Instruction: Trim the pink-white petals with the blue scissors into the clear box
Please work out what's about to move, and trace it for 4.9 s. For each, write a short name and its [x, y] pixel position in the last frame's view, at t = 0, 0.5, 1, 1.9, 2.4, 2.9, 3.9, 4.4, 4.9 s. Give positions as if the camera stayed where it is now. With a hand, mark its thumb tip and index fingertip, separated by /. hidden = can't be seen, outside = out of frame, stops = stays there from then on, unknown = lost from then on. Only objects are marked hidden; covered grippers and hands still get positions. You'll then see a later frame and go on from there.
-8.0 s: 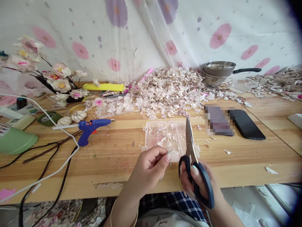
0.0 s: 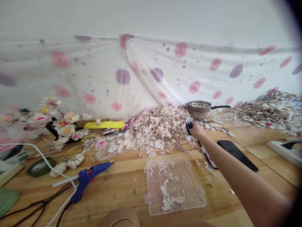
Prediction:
blue-handled scissors: [188, 124] [186, 121] [196, 112] [190, 115] [184, 126] [206, 110] [177, 127] [176, 126] [174, 126]
pink-white petal: hidden hidden [184, 119] [173, 138] [175, 145] [170, 121] [165, 111] stops
right hand: [186, 128]/[188, 127] [185, 125]/[187, 124] [182, 117]/[189, 118] [179, 130]/[183, 126] [175, 146]/[180, 135] [192, 123]/[189, 124] [180, 145]/[172, 147] [179, 143]/[172, 147] [175, 142]/[167, 147]

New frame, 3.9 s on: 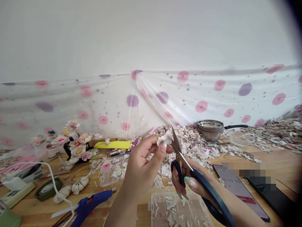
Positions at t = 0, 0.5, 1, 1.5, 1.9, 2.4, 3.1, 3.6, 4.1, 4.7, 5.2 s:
blue-handled scissors: [180, 155] [179, 154] [179, 152] [179, 155] [178, 157] [177, 156] [178, 158] [179, 160] [181, 161] [183, 161] [189, 164]
pink-white petal: [166, 138] [167, 138] [168, 138] [164, 137] [161, 137] [162, 135] [162, 134] [161, 136] [159, 137] [159, 139] [160, 141]
left hand: [165, 143]/[168, 145] [168, 144]/[171, 142] [170, 144]/[172, 143] [166, 141]/[168, 140] [163, 140]/[163, 139] [165, 139]/[164, 140] [166, 140]/[166, 141] [165, 140]/[163, 141] [162, 143]/[160, 142] [163, 145]/[162, 144] [163, 147]/[163, 147]
right hand: [182, 180]/[177, 179] [182, 177]/[176, 180] [180, 172]/[172, 178] [176, 170]/[180, 178] [174, 170]/[181, 178] [173, 170]/[182, 179] [172, 170]/[183, 180] [173, 171]/[183, 178] [178, 176]/[189, 182] [181, 177]/[195, 182] [186, 179]/[199, 184]

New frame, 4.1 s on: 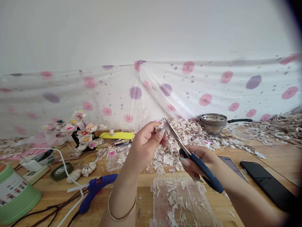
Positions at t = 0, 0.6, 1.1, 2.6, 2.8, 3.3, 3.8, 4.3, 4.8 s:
blue-handled scissors: [183, 148] [186, 148] [191, 150] [209, 151] [193, 145] [201, 135] [208, 134] [194, 147] [192, 147]
pink-white petal: [163, 125] [163, 127] [164, 129] [178, 163] [182, 165] [181, 149] [173, 130] stops
left hand: [166, 130]/[164, 130] [166, 132]/[165, 132] [167, 134]/[167, 134] [181, 167]/[174, 170] [187, 172]/[178, 176] [187, 155]/[182, 161] [173, 138]/[176, 142] [176, 137]/[182, 137] [176, 137]/[182, 135]
right hand: [180, 161]/[190, 166] [183, 161]/[195, 166] [187, 163]/[200, 168] [210, 170]/[217, 169] [187, 162]/[195, 158] [185, 152]/[193, 149] [223, 155]/[198, 156] [214, 179]/[195, 170] [211, 174]/[192, 169]

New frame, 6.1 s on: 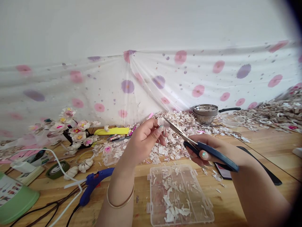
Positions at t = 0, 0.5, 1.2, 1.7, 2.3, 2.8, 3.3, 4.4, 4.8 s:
blue-handled scissors: [187, 139] [188, 139] [189, 139] [190, 139] [193, 142] [197, 146] [191, 126] [177, 137] [175, 133]
pink-white petal: [163, 122] [162, 122] [163, 123] [164, 122] [164, 126] [166, 135] [179, 152] [156, 119] [166, 121]
left hand: [165, 127]/[165, 131] [165, 127]/[164, 132] [167, 127]/[166, 132] [167, 128]/[167, 131] [167, 132]/[168, 138] [164, 138]/[167, 147] [178, 155]/[175, 159] [156, 122]/[160, 128] [167, 125]/[170, 133]
right hand: [201, 159]/[194, 157] [200, 157]/[198, 156] [198, 158]/[201, 156] [198, 157]/[200, 155] [200, 159]/[206, 158] [208, 163]/[212, 162] [183, 142]/[189, 140] [183, 154]/[177, 151] [180, 150]/[175, 151]

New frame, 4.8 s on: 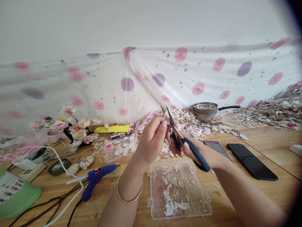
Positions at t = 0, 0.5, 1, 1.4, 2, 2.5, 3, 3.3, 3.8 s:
blue-handled scissors: [175, 130] [176, 129] [177, 128] [178, 131] [180, 133] [182, 135] [185, 136] [186, 136] [191, 137]
pink-white petal: [166, 118] [168, 118] [169, 119] [166, 121] [164, 122] [163, 121] [162, 122] [162, 122] [164, 124]
left hand: [167, 122]/[170, 131] [168, 121]/[171, 128] [170, 122]/[172, 131] [165, 124]/[167, 133] [163, 124]/[164, 133] [161, 124]/[162, 134] [162, 125]/[162, 134] [161, 126]/[163, 134] [162, 128]/[164, 137]
right hand: [180, 146]/[175, 148] [180, 144]/[177, 147] [184, 143]/[179, 146] [186, 145]/[183, 147] [184, 148]/[184, 147] [185, 149]/[187, 147] [185, 149]/[190, 149] [187, 149]/[193, 148] [195, 151]/[201, 150]

